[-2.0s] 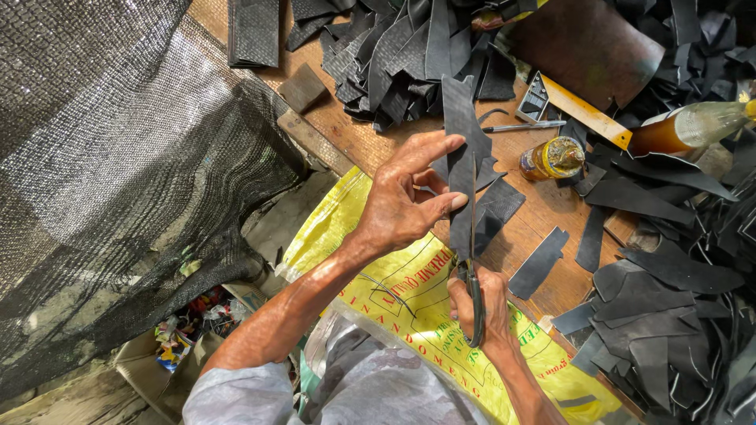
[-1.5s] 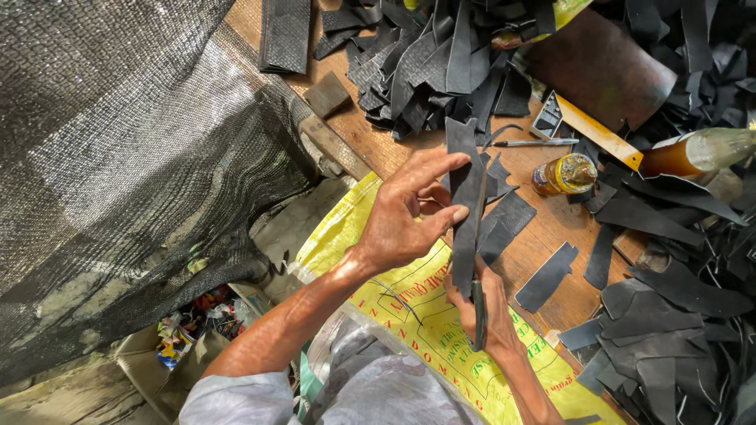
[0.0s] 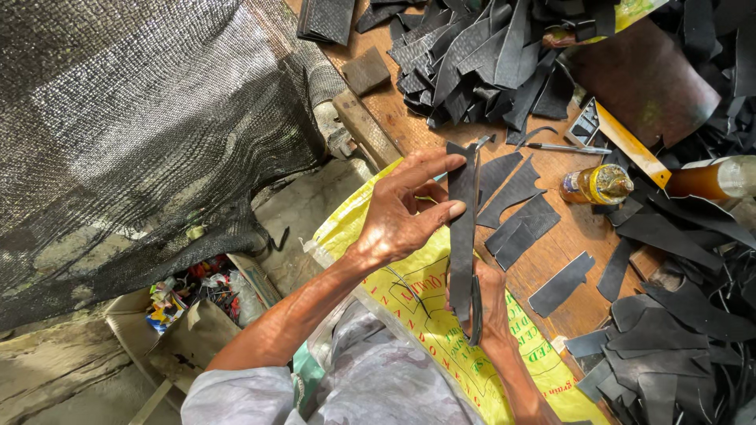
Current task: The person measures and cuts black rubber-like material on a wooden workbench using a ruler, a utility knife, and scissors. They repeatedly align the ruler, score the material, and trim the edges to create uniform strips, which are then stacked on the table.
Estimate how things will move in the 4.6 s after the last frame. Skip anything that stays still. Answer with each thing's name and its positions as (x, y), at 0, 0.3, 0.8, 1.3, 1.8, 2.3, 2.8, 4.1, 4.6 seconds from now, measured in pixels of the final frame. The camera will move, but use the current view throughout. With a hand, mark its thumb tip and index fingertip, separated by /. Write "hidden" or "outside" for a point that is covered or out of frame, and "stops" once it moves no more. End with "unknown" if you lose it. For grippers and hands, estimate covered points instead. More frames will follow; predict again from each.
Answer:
large black-handled scissors: (475, 260) (464, 261) (470, 256) (471, 259) (469, 258) (460, 254) (448, 245) (469, 212) (426, 249)
long narrow black rubber strip: (462, 227) (448, 229) (456, 242) (455, 245) (454, 245) (446, 240) (430, 232) (404, 170) (346, 165)
left hand: (458, 209)/(460, 162) (445, 173)/(444, 150) (455, 176)/(457, 175) (453, 175)/(454, 173) (452, 176)/(453, 175) (442, 169)/(444, 171) (422, 160)/(424, 162) (422, 198)/(417, 188) (393, 171)/(389, 170)
right hand: (448, 275)/(451, 281) (449, 279)/(449, 286) (447, 270)/(450, 276) (444, 275)/(448, 282) (449, 274)/(455, 277) (445, 267)/(453, 278) (435, 259)/(446, 277) (432, 237)/(434, 242) (402, 267)/(412, 262)

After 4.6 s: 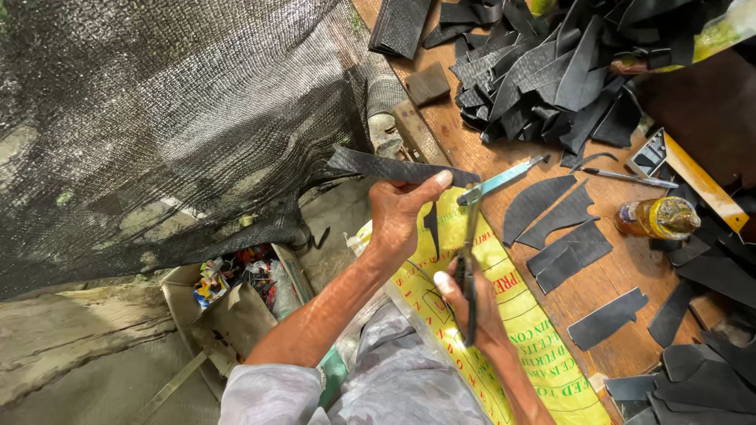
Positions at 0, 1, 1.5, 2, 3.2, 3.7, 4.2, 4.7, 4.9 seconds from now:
large black-handled scissors: (467, 262) (416, 270) outside outside (632, 224) hidden hidden hidden hidden
long narrow black rubber strip: (399, 170) (319, 195) (545, 299) (570, 299) (658, 310) (658, 310) (658, 310) (605, 307) (602, 311)
left hand: (444, 180)/(440, 179) (365, 204)/(362, 192) (525, 314)/(527, 296) (559, 311)/(553, 299) (663, 224)/(670, 190) unknown
right hand: (440, 275)/(451, 274) (418, 307)/(444, 288) outside outside (577, 331)/(620, 310) (600, 347)/(624, 333) (574, 337)/(615, 315) (576, 341)/(610, 315) (581, 345)/(609, 317)

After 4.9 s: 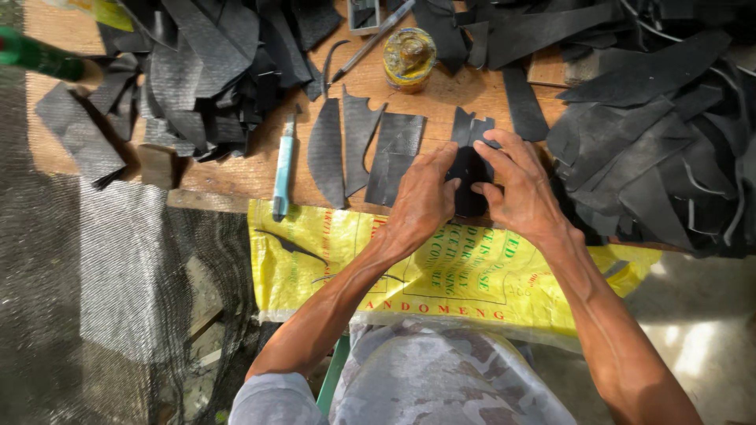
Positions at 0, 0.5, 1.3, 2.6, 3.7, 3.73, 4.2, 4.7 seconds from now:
long narrow black rubber strip: (461, 156) (437, 156) stops
curved leaf-shaped black rubber piece: (326, 153) (326, 153) (326, 153) (326, 153) (323, 149) (322, 149) (322, 147) (295, 153)
tapered black rubber piece with pointed notches: (358, 137) (358, 137) (358, 137) (358, 137) (358, 137) (358, 137) (358, 137) (357, 170)
left hand: (453, 183)/(453, 144) (377, 196)/(373, 175) (372, 208)/(364, 180) (344, 188)/(328, 163) (345, 181)/(331, 159) (345, 181)/(331, 158) (357, 180)/(332, 159) (345, 198)/(324, 162)
right hand: (489, 188)/(481, 147) (478, 186)/(483, 142) (431, 158)/(418, 128) (363, 182)/(366, 170) (367, 185)/(364, 181) (369, 184)/(366, 179) (390, 195)/(389, 185) (373, 188)/(367, 166)

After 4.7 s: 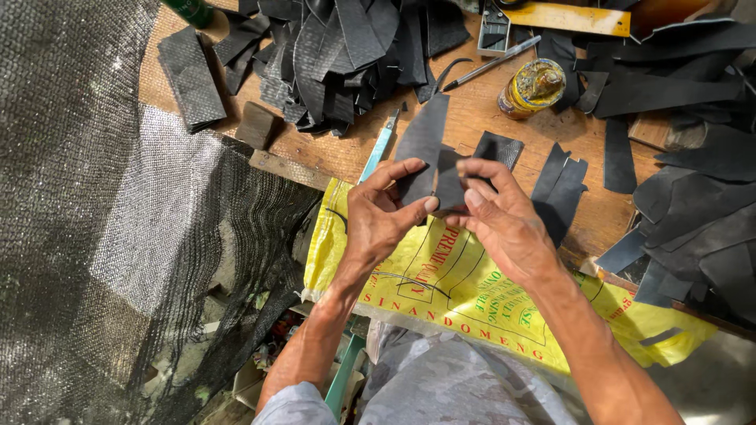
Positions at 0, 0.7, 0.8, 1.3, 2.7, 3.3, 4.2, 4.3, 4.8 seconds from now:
curved leaf-shaped black rubber piece: (421, 148) (467, 135) (467, 134) (467, 137) (469, 164) (465, 166) (467, 185) (469, 183) (471, 179)
tapered black rubber piece with pointed notches: (450, 179) (516, 133) (518, 130) (519, 127) (522, 140) (519, 144) (517, 152) (521, 157) (526, 153)
left hand: (436, 202)/(423, 164) (474, 190)/(470, 140) (476, 191)/(473, 138) (478, 194)/(474, 139) (483, 199)/(482, 147) (483, 194)/(477, 148) (485, 199)/(483, 152) (485, 193)/(484, 148) (491, 188)/(485, 143)
right hand: (472, 200)/(466, 178) (493, 197)/(509, 131) (494, 196)/(510, 131) (493, 196)/(511, 127) (503, 207)/(513, 148) (499, 203)/(513, 150) (500, 205)/(511, 157) (506, 201)/(514, 153) (509, 194)/(520, 148)

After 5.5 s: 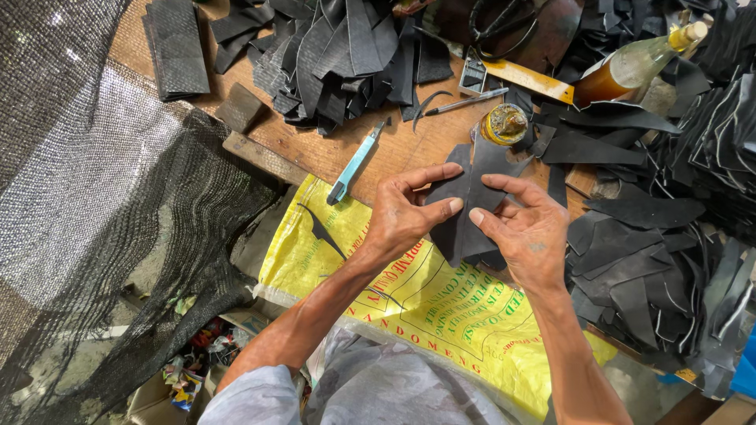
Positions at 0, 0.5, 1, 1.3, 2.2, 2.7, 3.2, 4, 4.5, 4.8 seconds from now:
curved leaf-shaped black rubber piece: (448, 201) (447, 205) (446, 207) (450, 208) (449, 212) (447, 213) (448, 220) (446, 225) stops
tapered black rubber piece with pointed notches: (484, 195) (484, 199) (486, 200) (490, 201) (489, 208) (487, 210) (484, 217) (478, 221) stops
left hand: (460, 207)/(458, 169) (459, 210)/(461, 173) (458, 208)/(456, 172) (461, 212)/(462, 174) (465, 200)/(466, 174) (465, 198)/(466, 175) (465, 198)/(466, 180) (460, 193)/(459, 176) (459, 194)/(456, 185) (458, 195)/(455, 184)

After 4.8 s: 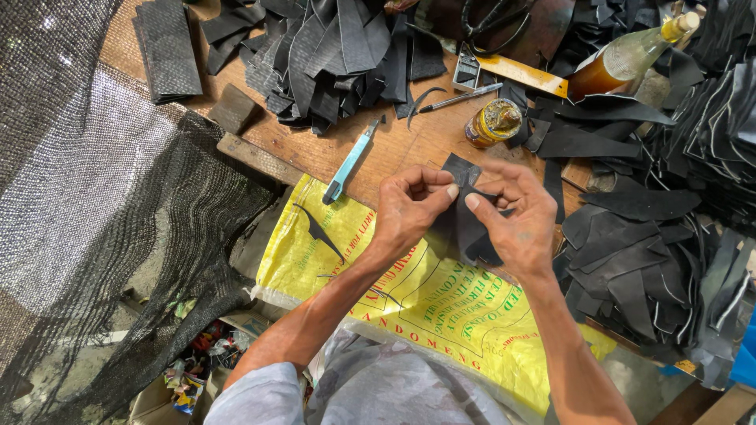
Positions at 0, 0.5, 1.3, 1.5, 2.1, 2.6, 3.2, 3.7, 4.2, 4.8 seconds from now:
curved leaf-shaped black rubber piece: (443, 222) (428, 232) (395, 182) (401, 180) stops
tapered black rubber piece with pointed notches: (474, 220) (453, 230) (425, 171) stops
left hand: (454, 191)/(451, 179) (437, 200)/(430, 186) (388, 178)/(386, 157) (388, 175)/(389, 155) (395, 181)/(397, 161) (396, 178)/(398, 158) (392, 171)/(402, 154) (383, 174)/(401, 156) (385, 180)/(399, 164) (374, 201)/(395, 172)
right hand: (471, 201)/(487, 168) (440, 210)/(466, 178) (435, 198)/(434, 179) (450, 198)/(447, 183) (426, 252)/(449, 167) (432, 242)/(452, 175) (444, 211)/(434, 186) (443, 210)/(430, 185) (447, 204)/(437, 175) (421, 224)/(433, 188)

